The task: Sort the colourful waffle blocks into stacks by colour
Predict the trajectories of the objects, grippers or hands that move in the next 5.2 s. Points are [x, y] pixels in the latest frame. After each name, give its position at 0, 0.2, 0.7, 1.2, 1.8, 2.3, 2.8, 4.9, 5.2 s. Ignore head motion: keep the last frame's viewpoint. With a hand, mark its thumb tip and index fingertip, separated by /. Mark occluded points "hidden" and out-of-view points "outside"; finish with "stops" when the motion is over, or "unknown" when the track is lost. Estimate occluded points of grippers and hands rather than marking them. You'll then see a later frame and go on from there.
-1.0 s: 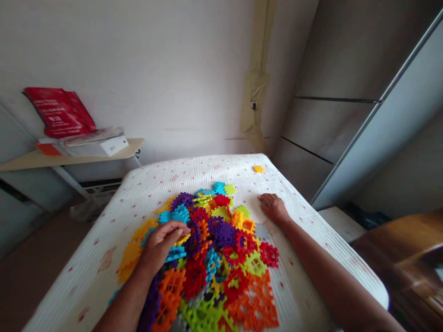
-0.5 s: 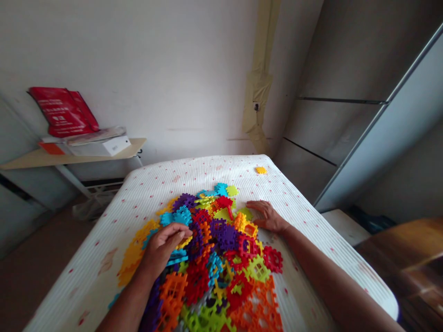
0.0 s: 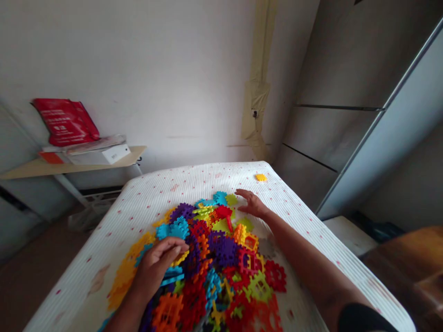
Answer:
lime green waffle block: [232, 199] [232, 200] [267, 185] [266, 186] [266, 186] [266, 186] [266, 186] hidden hidden
lime green waffle block: [245, 224] [245, 224] [245, 224] [245, 224] [245, 224] [245, 224] [249, 224] [265, 185] [266, 186]
left hand: [182, 246]/[184, 247] [181, 246]/[183, 247] [180, 245]/[183, 248] [178, 247]/[182, 249] [187, 248]/[190, 247] [246, 220]/[246, 219] [244, 220]/[249, 217] [174, 216]/[171, 217] [182, 215]/[182, 213]
right hand: [239, 210]/[234, 195] [233, 208]/[228, 197] [270, 189]/[263, 182] [266, 190]/[264, 184] [271, 187]/[272, 184] [275, 190]/[274, 189] [274, 190]/[272, 189] [266, 190]/[262, 182] [273, 190]/[273, 182]

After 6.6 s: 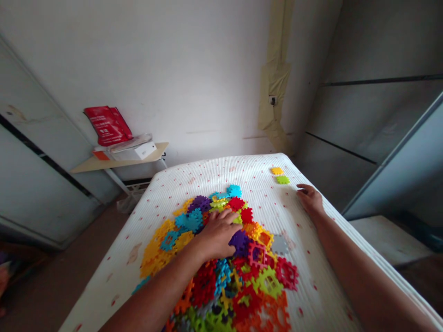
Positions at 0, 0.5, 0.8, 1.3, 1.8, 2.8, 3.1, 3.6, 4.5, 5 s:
purple waffle block: [239, 242] [239, 225] [238, 212] [239, 216] [250, 207] [288, 190] stops
red waffle block: [246, 216] [246, 216] [246, 216] [246, 216] [246, 216] [246, 216] [246, 216] [246, 216] [241, 209] [238, 219]
left hand: [231, 250]/[244, 230] [239, 234]/[244, 213] [243, 221]/[240, 202] [240, 216]/[233, 197] [246, 217]/[236, 198] [247, 223]/[247, 214] [244, 224]/[246, 216] [246, 222]/[251, 215] [236, 211]/[241, 200] [234, 220]/[232, 202]
right hand: [298, 193]/[297, 187] [299, 193]/[296, 187] [286, 193]/[282, 189] [242, 227]/[237, 207] [256, 214]/[249, 196] [287, 195]/[285, 188] [286, 194]/[284, 189] [289, 188]/[291, 181] [301, 183]/[300, 181] [301, 184]/[300, 182]

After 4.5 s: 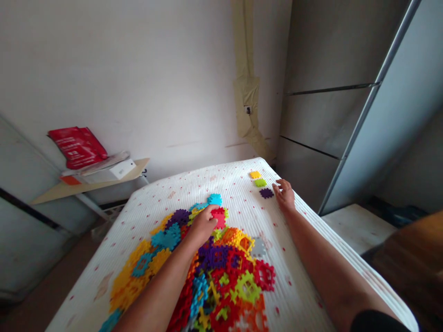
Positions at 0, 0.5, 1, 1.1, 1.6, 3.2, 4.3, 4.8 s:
red waffle block: [219, 218] [213, 228] [211, 229] [211, 229] [209, 233] [268, 209] stops
red waffle block: [216, 212] [216, 212] [216, 212] [216, 212] [216, 212] [216, 212] [211, 222] [204, 224]
left hand: [214, 220]/[219, 208] [209, 229]/[208, 212] [209, 230]/[203, 214] [209, 230]/[202, 215] [209, 233]/[202, 215] [212, 234]/[208, 218] [206, 230]/[205, 222] [201, 229]/[199, 232]
right hand: [274, 184]/[274, 182] [274, 185]/[274, 183] [238, 209]/[236, 201] [228, 226]/[222, 215] [223, 243]/[209, 226] [265, 202]/[257, 196] [217, 215]/[217, 227] [209, 216]/[213, 218]

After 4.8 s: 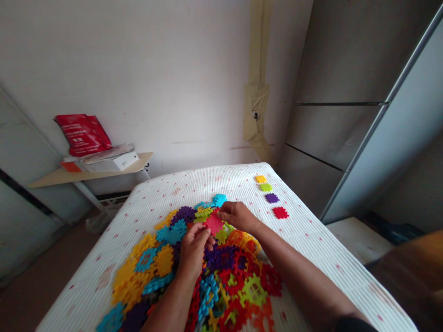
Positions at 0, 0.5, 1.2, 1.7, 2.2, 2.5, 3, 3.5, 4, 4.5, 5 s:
red waffle block: [214, 223] [212, 225] [213, 226] [233, 214] [279, 211] [278, 212] [279, 214] stops
left hand: [211, 228]/[208, 230] [212, 229]/[209, 226] [209, 227]/[210, 232] [208, 226]/[213, 229] [210, 226]/[214, 228] [209, 227]/[214, 229] [212, 228]/[215, 229] [219, 216]/[223, 215] [208, 208]/[206, 203] [205, 212]/[206, 204] [211, 211]/[207, 206]
right hand: [219, 215]/[221, 218] [222, 225]/[211, 221] [220, 231]/[210, 224] [239, 223]/[227, 210] [286, 217]/[273, 204] [283, 218]/[272, 207] [284, 220]/[274, 209] [279, 211]/[268, 203] [254, 219]/[254, 223] stops

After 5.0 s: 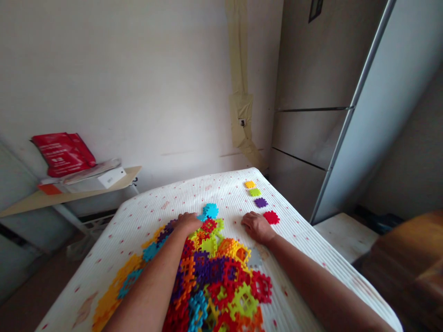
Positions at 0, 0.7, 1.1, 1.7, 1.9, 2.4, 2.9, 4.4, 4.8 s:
light blue waffle block: [202, 218] [204, 220] [218, 250] [220, 255] [229, 247] [277, 238] stops
left hand: [201, 222]/[197, 217] [199, 231]/[202, 216] [212, 264]/[214, 242] [217, 267]/[217, 245] [216, 265]/[214, 238] [215, 262]/[216, 241] [214, 263]/[217, 241] [216, 263]/[222, 253] [216, 264]/[222, 253]
right hand: [245, 225]/[243, 228] [246, 225]/[243, 228] [241, 235]/[235, 229] [227, 269]/[215, 247] [237, 257]/[228, 238] [286, 243]/[276, 239] [277, 242]/[275, 232] [270, 224]/[279, 220] [269, 222]/[277, 218]

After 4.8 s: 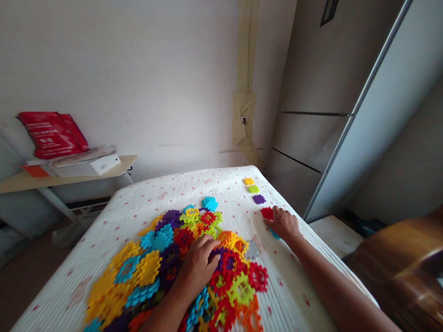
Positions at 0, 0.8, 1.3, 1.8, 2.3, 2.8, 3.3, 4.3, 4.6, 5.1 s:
purple waffle block: [170, 219] [170, 219] [170, 219] [170, 219] [170, 219] [171, 217] [176, 220] [188, 228] [196, 236] [199, 238]
left hand: [215, 254]/[221, 244] [215, 254]/[221, 246] [215, 255]/[222, 248] [213, 250]/[222, 246] [206, 231]/[217, 228] [168, 225]/[173, 210] unknown
right hand: [266, 218]/[274, 215] [266, 216]/[272, 214] [271, 210]/[275, 209] stops

